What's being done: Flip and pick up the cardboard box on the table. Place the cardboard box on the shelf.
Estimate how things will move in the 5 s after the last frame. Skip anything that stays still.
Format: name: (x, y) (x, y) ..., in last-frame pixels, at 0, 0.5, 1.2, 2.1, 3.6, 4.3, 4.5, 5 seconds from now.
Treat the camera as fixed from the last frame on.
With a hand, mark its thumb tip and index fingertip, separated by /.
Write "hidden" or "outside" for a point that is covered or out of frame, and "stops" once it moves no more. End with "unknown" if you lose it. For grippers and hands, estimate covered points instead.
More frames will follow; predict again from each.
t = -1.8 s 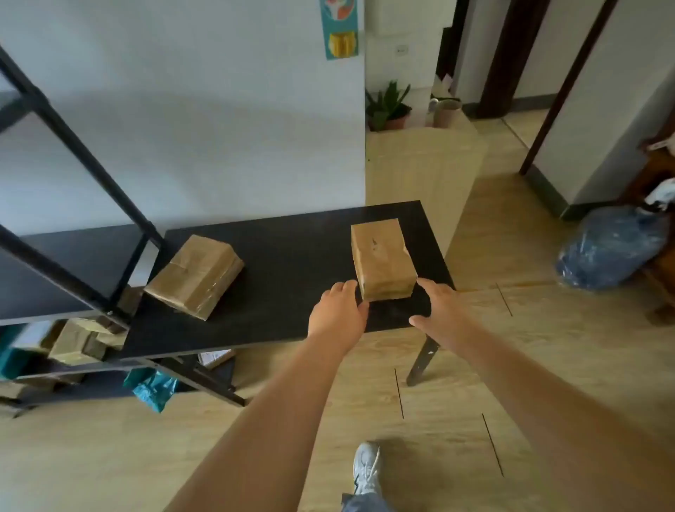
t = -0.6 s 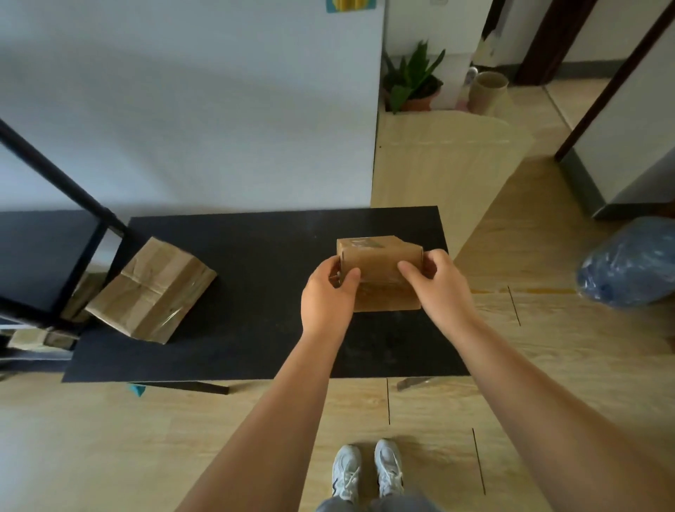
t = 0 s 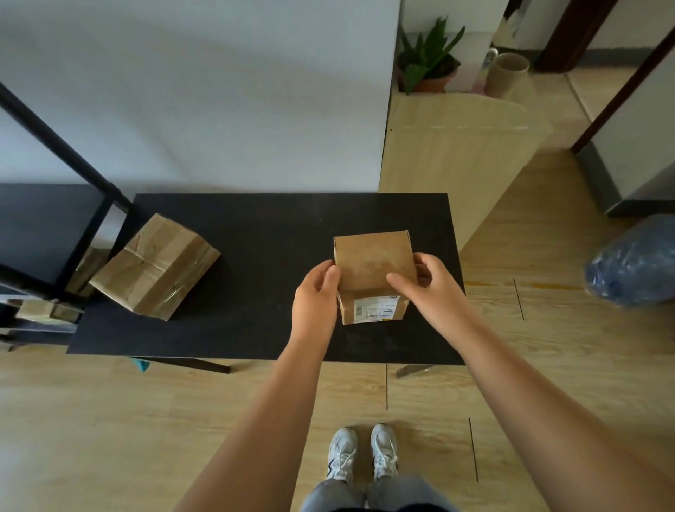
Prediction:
brown cardboard box with shipping label: (374, 274) (371, 282) (363, 292) (367, 303) (356, 284) (141, 357) outside outside
left hand: (330, 271)/(331, 261) (339, 279)/(332, 270) (334, 301)/(348, 267) (338, 290)/(346, 261) (324, 302)/(313, 283) (64, 415)/(72, 395) outside outside
right hand: (387, 274)/(411, 253) (397, 283)/(401, 275) (388, 295)/(393, 261) (393, 314)/(385, 300) (379, 290)/(384, 271) (128, 367)/(154, 334) outside/(2, 396) outside

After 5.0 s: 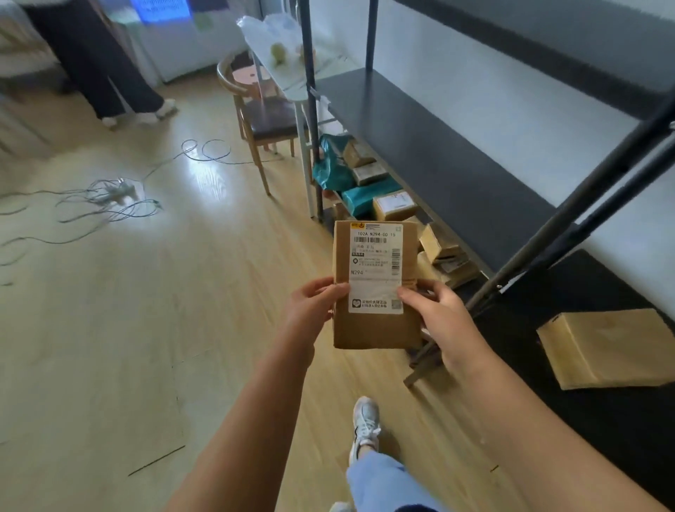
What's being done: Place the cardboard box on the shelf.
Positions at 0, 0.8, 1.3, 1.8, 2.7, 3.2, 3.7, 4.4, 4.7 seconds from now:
brown cardboard box with shipping label: (377, 284) (302, 157) (288, 114) (292, 72) outside outside outside outside outside
left hand: (346, 287)/(345, 282) (278, 145)/(276, 148) (263, 98)/(263, 101) (267, 53)/(269, 60) outside outside outside outside outside
right hand: (397, 284)/(405, 277) (306, 142)/(317, 148) (282, 94)/(299, 106) (286, 54)/(300, 62) outside outside outside outside outside

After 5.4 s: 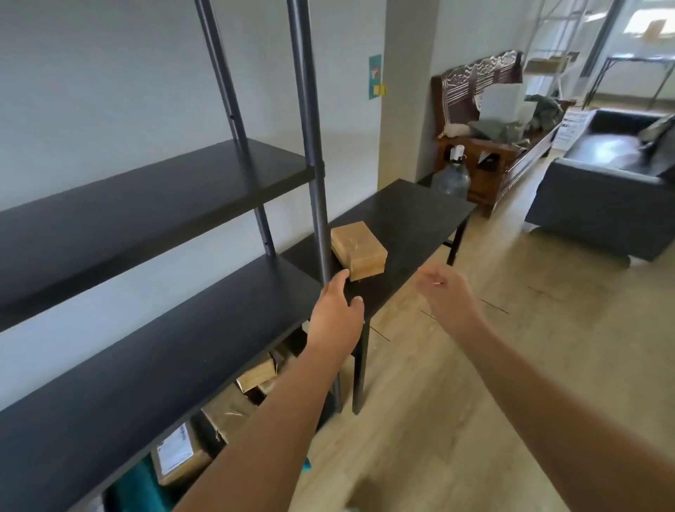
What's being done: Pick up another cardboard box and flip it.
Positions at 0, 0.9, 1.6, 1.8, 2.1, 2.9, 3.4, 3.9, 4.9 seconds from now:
brown cardboard box with shipping label: (359, 250) (359, 250) (358, 248) (361, 243) (365, 235) (367, 234) (366, 236) (374, 251) (369, 249)
left hand: (359, 292)/(346, 262) (370, 245)/(360, 237) (362, 258)/(347, 258) (365, 248)/(352, 249) (362, 228)/(351, 229) (360, 225)/(354, 227) (369, 235)/(366, 237) (368, 245)/(359, 245) (376, 249)/(366, 243)
right hand: (416, 276)/(417, 267) (404, 234)/(402, 230) (384, 248)/(381, 248) (385, 241)/(381, 238) (381, 218)/(378, 217) (376, 209)/(371, 208) (383, 225)/(376, 223) (382, 230)/(375, 227) (393, 244)/(385, 238)

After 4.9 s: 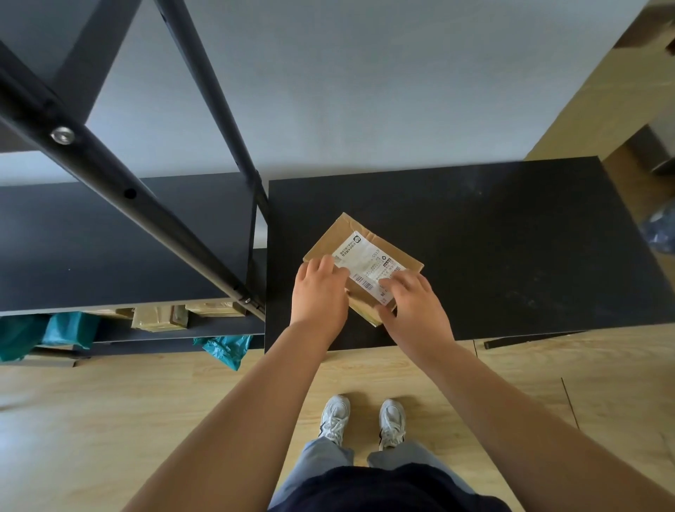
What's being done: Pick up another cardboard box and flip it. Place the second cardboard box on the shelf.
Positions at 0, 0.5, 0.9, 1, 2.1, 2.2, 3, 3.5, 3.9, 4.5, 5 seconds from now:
brown cardboard box with shipping label: (363, 268) (367, 267) (366, 270) (366, 269) (376, 290) (376, 291) (385, 289) (355, 339) (178, 445) outside outside
left hand: (347, 287)/(348, 264) (327, 290)/(337, 259) (349, 304)/(351, 284) (355, 307)/(359, 290) (347, 288)/(337, 283) (348, 285)/(333, 272) (360, 291)/(344, 273) (333, 349)/(311, 327) (142, 471)/(130, 444) outside outside
right hand: (376, 303)/(383, 279) (388, 293)/(389, 270) (399, 295)/(386, 265) (406, 291)/(388, 260) (396, 291)/(410, 274) (392, 291)/(407, 280) (397, 304)/(412, 275) (374, 347)/(384, 316) (193, 451)/(213, 402) outside outside

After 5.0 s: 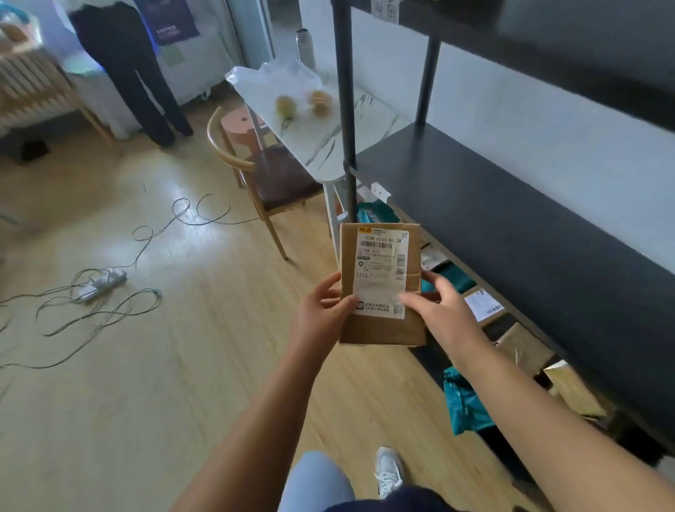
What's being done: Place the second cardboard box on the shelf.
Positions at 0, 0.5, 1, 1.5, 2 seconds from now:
brown cardboard box with shipping label: (382, 284) (345, 200) (377, 158) (405, 134) (403, 128)
left hand: (355, 291)/(342, 268) (317, 203)/(321, 194) (357, 151)/(366, 146) (383, 132)/(390, 128) (377, 137)/(381, 126)
right hand: (401, 291)/(413, 272) (354, 204)/(375, 213) (382, 159)/(402, 165) (408, 141)/(428, 142) (403, 149)/(426, 152)

